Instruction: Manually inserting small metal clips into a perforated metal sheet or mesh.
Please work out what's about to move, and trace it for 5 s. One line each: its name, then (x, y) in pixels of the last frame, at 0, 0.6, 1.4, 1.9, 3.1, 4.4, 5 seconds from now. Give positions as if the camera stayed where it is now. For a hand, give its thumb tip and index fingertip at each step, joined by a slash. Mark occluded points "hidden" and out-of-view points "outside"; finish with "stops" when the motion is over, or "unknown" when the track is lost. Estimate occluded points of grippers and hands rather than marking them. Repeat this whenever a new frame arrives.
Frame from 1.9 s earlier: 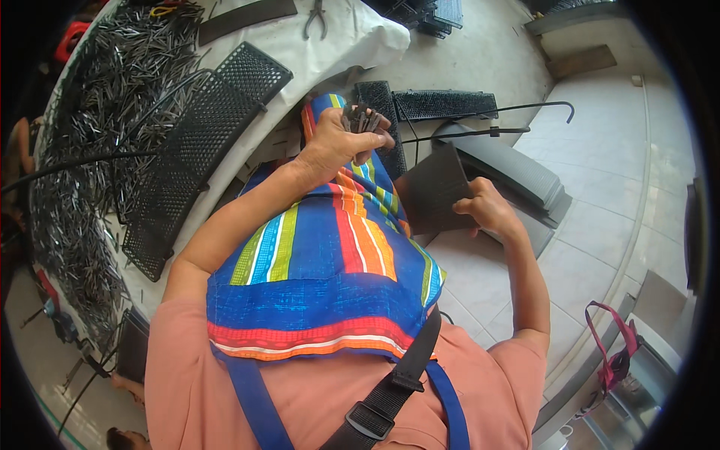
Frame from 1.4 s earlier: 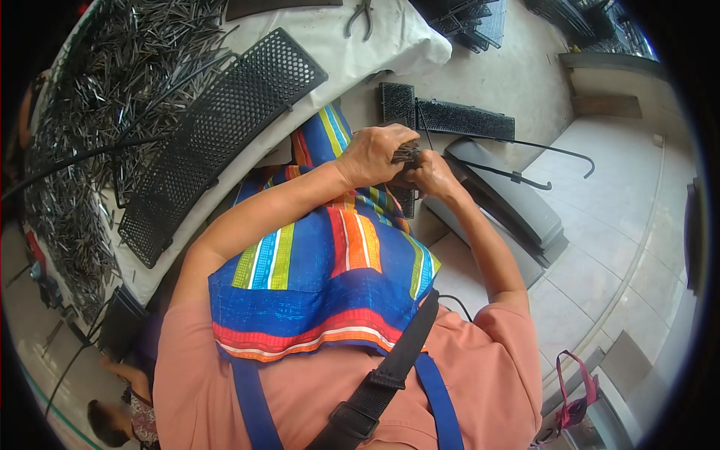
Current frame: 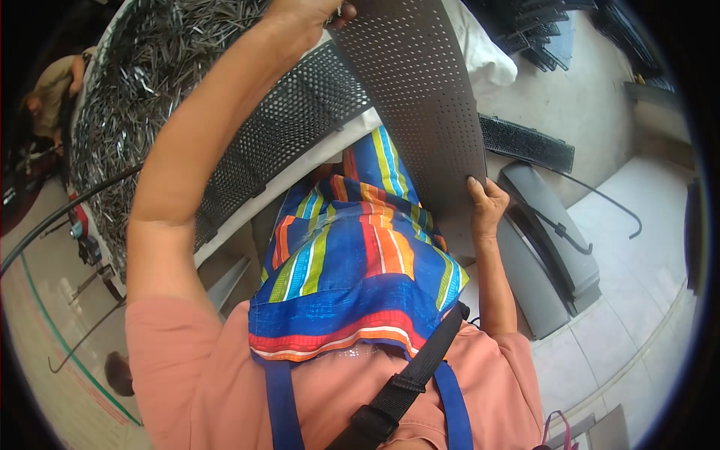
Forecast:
black mesh tray with hooked rod: (281, 133) (279, 129) (294, 200) (285, 191) (247, 179) (247, 171) (278, 173)
grey perforated metal sheet: (425, 112) (457, 178) (515, 244) (526, 187) (433, 136) (436, 137) hidden
bunch of small metal clips: (335, 13) (230, 109) (210, 189) (209, 195) (222, 188) (232, 177) (244, 183)
left hand: outside (250, 95)/(233, 86) (220, 171)/(211, 159) (216, 176)/(208, 169) (232, 175)/(228, 170) (244, 165)/(242, 164) (260, 172)/(262, 160)
right hand: (470, 178)/(472, 191) (489, 193)/(496, 214) (544, 243)/(565, 258) (579, 195)/(592, 193) (370, 108)/(390, 109) (489, 101)/(507, 106) (410, 105)/(407, 114)

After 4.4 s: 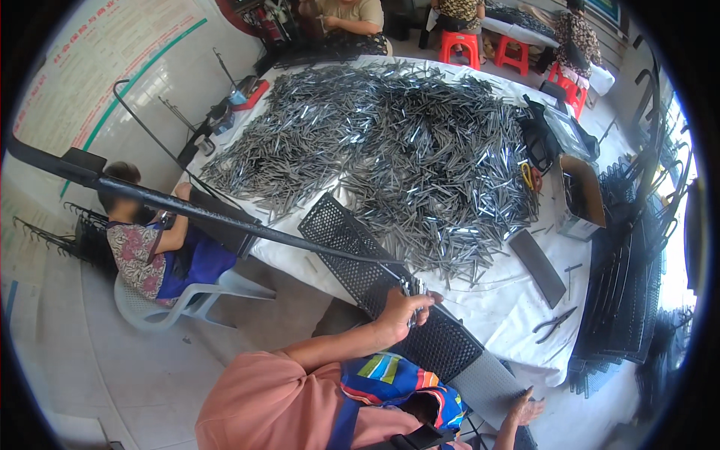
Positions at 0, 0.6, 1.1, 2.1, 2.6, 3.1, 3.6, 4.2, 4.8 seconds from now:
black mesh tray with hooked rod: (388, 288) (384, 307) (421, 305) (432, 290) stops
bunch of small metal clips: (414, 297) (419, 311) (473, 285) hidden hidden hidden hidden (174, 295) (323, 251)
left hand: (431, 303)/(429, 300) (438, 321)/(443, 315) (490, 295)/(492, 287) (154, 257)/(151, 246) (125, 277)/(123, 272) (83, 296)/(79, 290) (139, 354)/(130, 350) (188, 307)/(155, 281) (333, 254)/(330, 252)
right hand: (538, 391)/(543, 401) (500, 359)/(490, 361) (537, 331)/(521, 335) (546, 437)/(603, 395) outside outside/(614, 442) unknown

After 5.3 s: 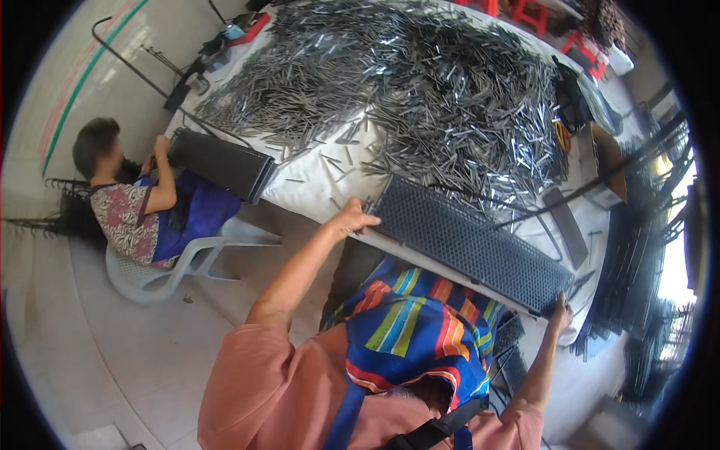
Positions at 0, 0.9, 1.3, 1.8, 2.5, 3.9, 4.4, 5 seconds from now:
black mesh tray with hooked rod: (475, 245) (490, 251) stops
bunch of small metal clips: (366, 214) (429, 292) (422, 280) (424, 273) (410, 261) (397, 230) (395, 225) (398, 223)
left hand: (379, 221)/(371, 220) (434, 309)/(441, 300) (433, 291)/(435, 288) (436, 281)/(440, 276) (424, 266)/(427, 264) (412, 232)/(413, 231) (412, 228)/(413, 226) (411, 224)/(412, 224)
right hand: (562, 293)/(562, 306) (466, 274)/(467, 257) (448, 281)/(445, 280) (441, 275)/(441, 274) (430, 257)/(429, 255) (421, 191)/(420, 189) (420, 217)/(420, 213) (421, 199)/(423, 195)

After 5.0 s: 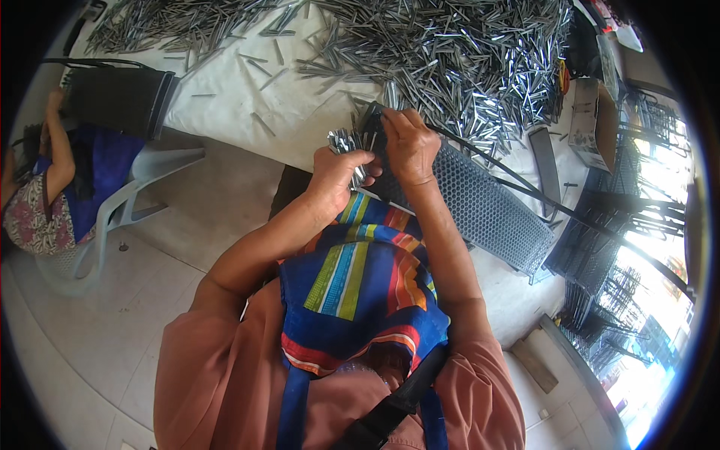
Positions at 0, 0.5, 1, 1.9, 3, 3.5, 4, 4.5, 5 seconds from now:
bunch of small metal clips: (352, 151) (356, 148) (356, 144) (361, 146) (368, 147) (367, 146) (380, 155) stops
left hand: (371, 154)/(371, 152) (376, 154)/(377, 149) (378, 150)/(380, 145) (378, 154)/(380, 151) (383, 157)/(386, 154) (385, 155)/(385, 152) (399, 170)/(402, 163) (396, 165)/(398, 161) (397, 165)/(400, 156)
right hand: (387, 121)/(390, 115) (406, 127)/(408, 124) (391, 134)/(395, 127) (405, 130)/(410, 123) (424, 136)/(429, 132) (416, 134)/(422, 130) (407, 151)/(406, 152) (436, 151)/(437, 147) (429, 145)/(433, 138)

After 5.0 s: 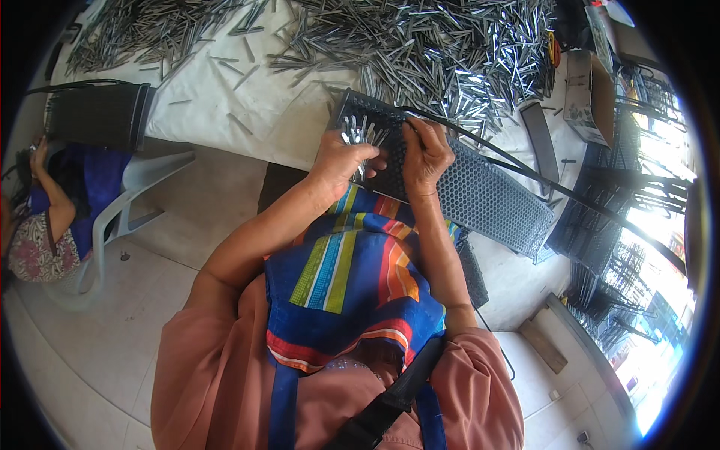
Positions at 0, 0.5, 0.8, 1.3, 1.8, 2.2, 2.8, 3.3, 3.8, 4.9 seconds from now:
bunch of small metal clips: (360, 139) (362, 141) (372, 147) (377, 157) (382, 158) (371, 146) (374, 147) (379, 146) (382, 150) (377, 206)
left hand: (376, 151)/(380, 142) (382, 149)/(385, 146) (392, 160)/(395, 155) (393, 166)/(398, 166) (399, 172)/(405, 168) (385, 157)/(389, 153) (390, 158)/(392, 153) (396, 160)/(399, 155) (401, 161)/(403, 158) (372, 232)/(386, 223)
right hand: (410, 128)/(413, 121) (402, 140)/(404, 134) (399, 144)/(401, 149) (402, 155)/(401, 162) (406, 161)/(403, 164) (436, 141)/(435, 139) (425, 132)/(430, 126) (422, 143)/(427, 136) (450, 141)/(452, 139) (430, 134)/(434, 132)

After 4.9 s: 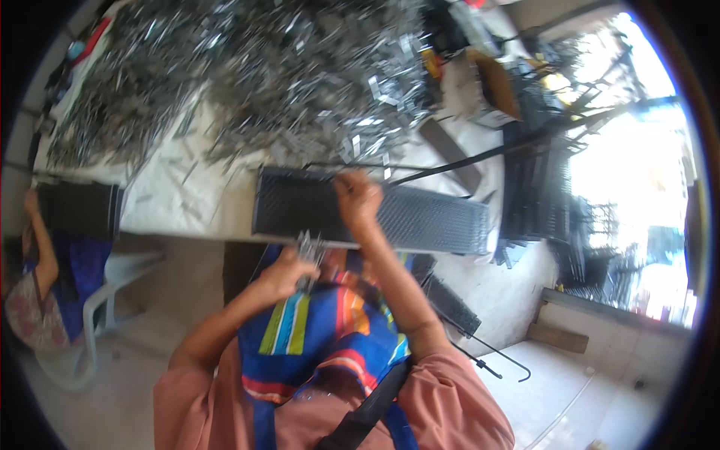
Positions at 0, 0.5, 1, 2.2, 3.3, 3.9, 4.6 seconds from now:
bunch of small metal clips: (308, 254) (299, 278) (297, 259) (305, 210) (304, 205) (309, 206) (312, 209)
left hand: (310, 278)/(320, 266) (309, 290)/(317, 281) (309, 269)/(315, 261) (319, 215)/(323, 215) (319, 209)/(322, 206) (324, 212)/(327, 207) (326, 216)/(330, 211)
right hand: (335, 181)/(337, 177) (327, 182)/(327, 180) (338, 175)/(338, 170) (336, 191)/(342, 182) (330, 181)/(332, 174) (330, 204)/(329, 205) (331, 208)/(333, 209)

